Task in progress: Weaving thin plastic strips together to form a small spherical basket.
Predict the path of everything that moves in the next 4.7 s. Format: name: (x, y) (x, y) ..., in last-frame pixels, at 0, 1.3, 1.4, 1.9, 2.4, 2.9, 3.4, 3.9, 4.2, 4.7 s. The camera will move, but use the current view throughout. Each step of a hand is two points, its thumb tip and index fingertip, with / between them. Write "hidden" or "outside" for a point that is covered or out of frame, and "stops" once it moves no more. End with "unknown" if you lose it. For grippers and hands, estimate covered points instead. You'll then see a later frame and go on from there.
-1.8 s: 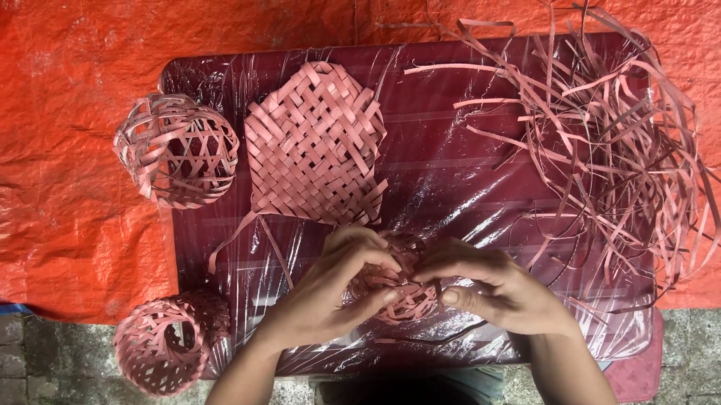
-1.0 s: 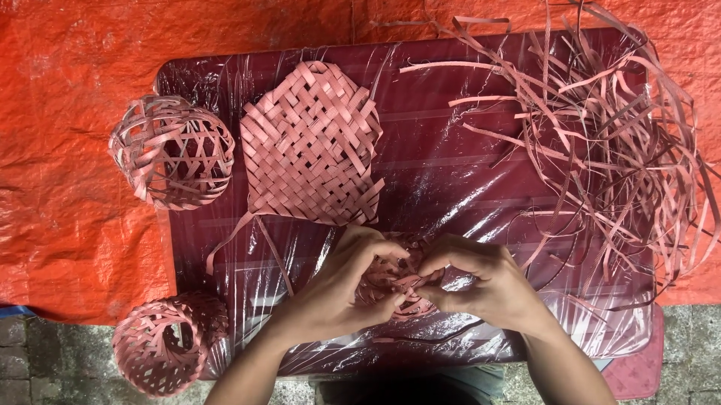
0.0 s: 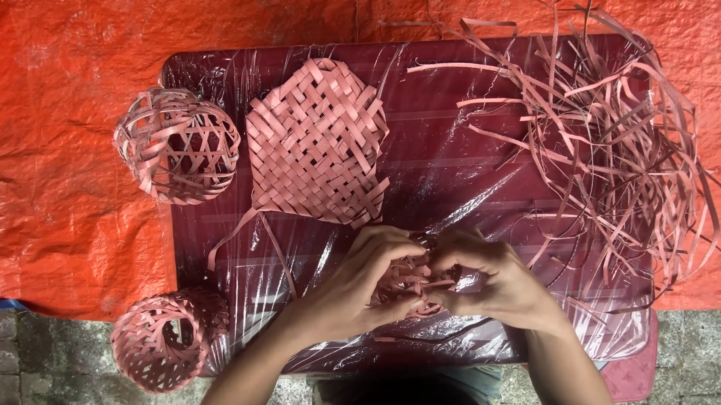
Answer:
small pink woven spherical basket: (409, 277) (417, 277) (418, 277) (417, 275) (409, 289) (410, 288) (408, 290) (410, 297) stops
left hand: (419, 309)/(420, 254) (425, 309)/(438, 263) (425, 313)/(437, 267) (423, 322)/(443, 270) (411, 332)/(433, 271) (411, 331)/(435, 269) (407, 334)/(438, 274) (408, 336)/(438, 286) (409, 340)/(437, 284) (411, 342)/(434, 287)
right hand: (431, 298)/(432, 283) (434, 302)/(416, 278) (438, 301)/(420, 279) (439, 299)/(426, 289) (430, 304)/(420, 295) (432, 297)/(421, 293) (426, 295)/(416, 291) (440, 316)/(431, 312) (439, 317)/(416, 307) (431, 316)/(432, 313)

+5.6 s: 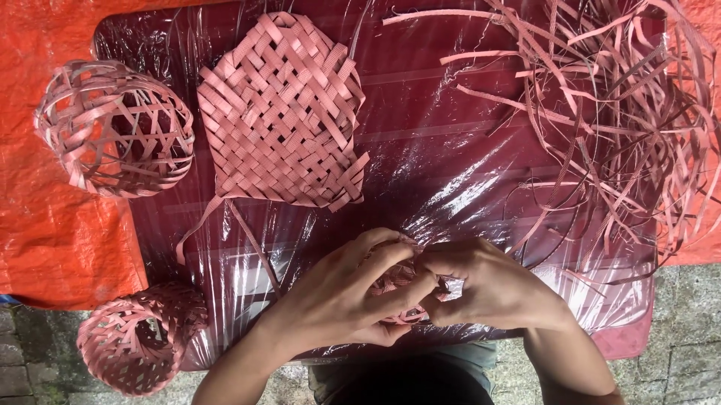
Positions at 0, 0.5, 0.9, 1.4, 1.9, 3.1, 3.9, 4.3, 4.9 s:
small pink woven spherical basket: (402, 281) (396, 269) (427, 279) (423, 282) (417, 284) (421, 282) (419, 283) (424, 281) (418, 271)
left hand: (410, 321)/(426, 278) (405, 311)/(409, 259) (418, 331)/(401, 269) (414, 318)/(400, 303) (407, 324)/(400, 308) (414, 311)/(401, 304) (416, 320)/(415, 298) (412, 333)/(413, 297) (392, 299)/(392, 277)
right hand: (431, 308)/(424, 298) (425, 314)/(410, 280) (449, 315)/(414, 279) (447, 326)/(430, 308) (444, 335)/(423, 311) (442, 322)/(423, 302) (438, 331)/(428, 312) (443, 321)/(421, 297) (431, 309)/(417, 271)

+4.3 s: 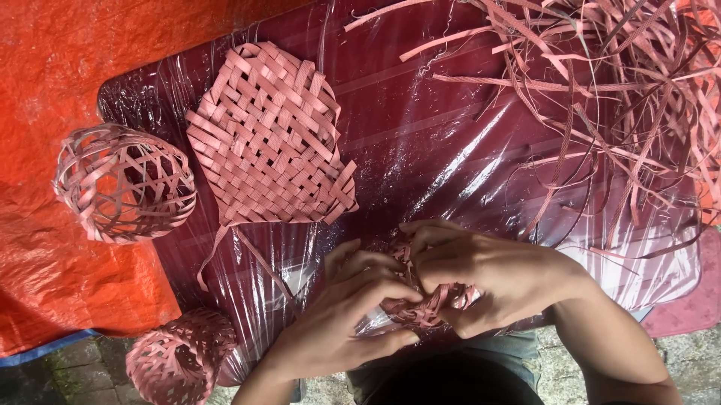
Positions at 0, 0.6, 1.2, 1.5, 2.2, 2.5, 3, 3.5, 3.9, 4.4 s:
small pink woven spherical basket: (420, 283) (411, 275) (405, 270) (404, 270) (401, 272) (401, 272) (400, 276) (396, 279) stops
left hand: (414, 338)/(412, 302) (390, 306)/(386, 284) (389, 305)/(386, 280) (390, 304)/(387, 277) (381, 293)/(387, 282) (385, 290)/(391, 281) (407, 303)/(392, 298) (408, 302)/(392, 303) (409, 312)/(398, 306) (377, 300)/(372, 296)
right hand: (446, 322)/(417, 301) (428, 312)/(406, 277) (423, 291)/(410, 273) (426, 286)/(413, 272) (420, 286)/(414, 276) (426, 286)/(414, 277) (423, 296)/(404, 280) (409, 283)/(405, 291) (401, 300)/(398, 297) (409, 299)/(401, 285)

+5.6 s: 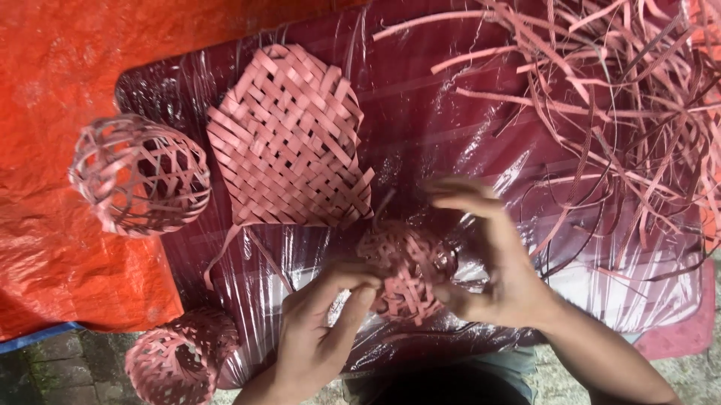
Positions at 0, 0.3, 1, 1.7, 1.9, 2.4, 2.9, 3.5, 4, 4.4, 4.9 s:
small pink woven spherical basket: (406, 270) (405, 242) (398, 242) (398, 247) (397, 246) (405, 245) stops
left hand: (367, 290)/(377, 284) (365, 276)/(376, 262) (392, 285)/(379, 285) (387, 286)/(386, 281) (391, 289)/(378, 291) (376, 292)/(372, 285) (394, 309)/(384, 292) (401, 317)/(396, 303) (408, 321)/(401, 304) (408, 324)/(403, 298) (407, 314)/(400, 300)
right hand: (439, 284)/(441, 201) (431, 261)/(449, 204) (411, 287)/(417, 219) (403, 289)/(414, 224) (404, 292)/(416, 224) (425, 281)/(424, 214) (420, 297)/(427, 212) (421, 288)/(425, 216) (422, 288)/(424, 218) (425, 288)/(420, 214) (430, 293)/(417, 209)

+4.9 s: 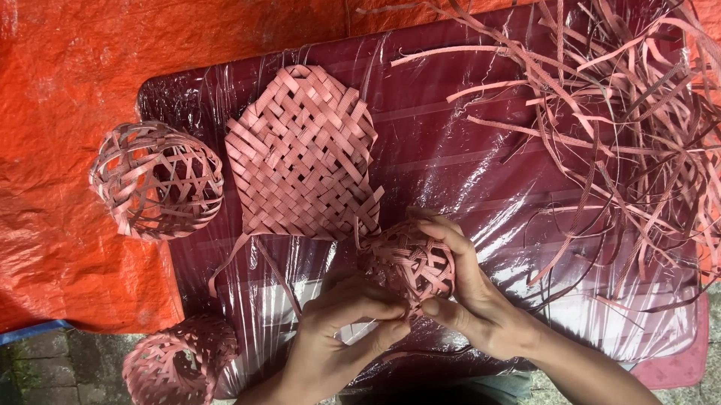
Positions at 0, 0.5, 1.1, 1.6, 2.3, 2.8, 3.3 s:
small pink woven spherical basket: (410, 266) (396, 276) (399, 272) (396, 275) (409, 251) (425, 247) (421, 248)
left hand: (409, 332)/(403, 317) (397, 314)/(393, 301) (399, 309)/(388, 313) (410, 352)/(393, 296) (392, 320)/(392, 306) (419, 318)/(418, 305) (426, 327)/(420, 305)
right hand: (432, 312)/(423, 229) (408, 317)/(404, 241) (409, 304)/(410, 239) (411, 312)/(406, 238) (423, 293)/(444, 216) (438, 287)/(445, 220) (434, 286)/(436, 224)

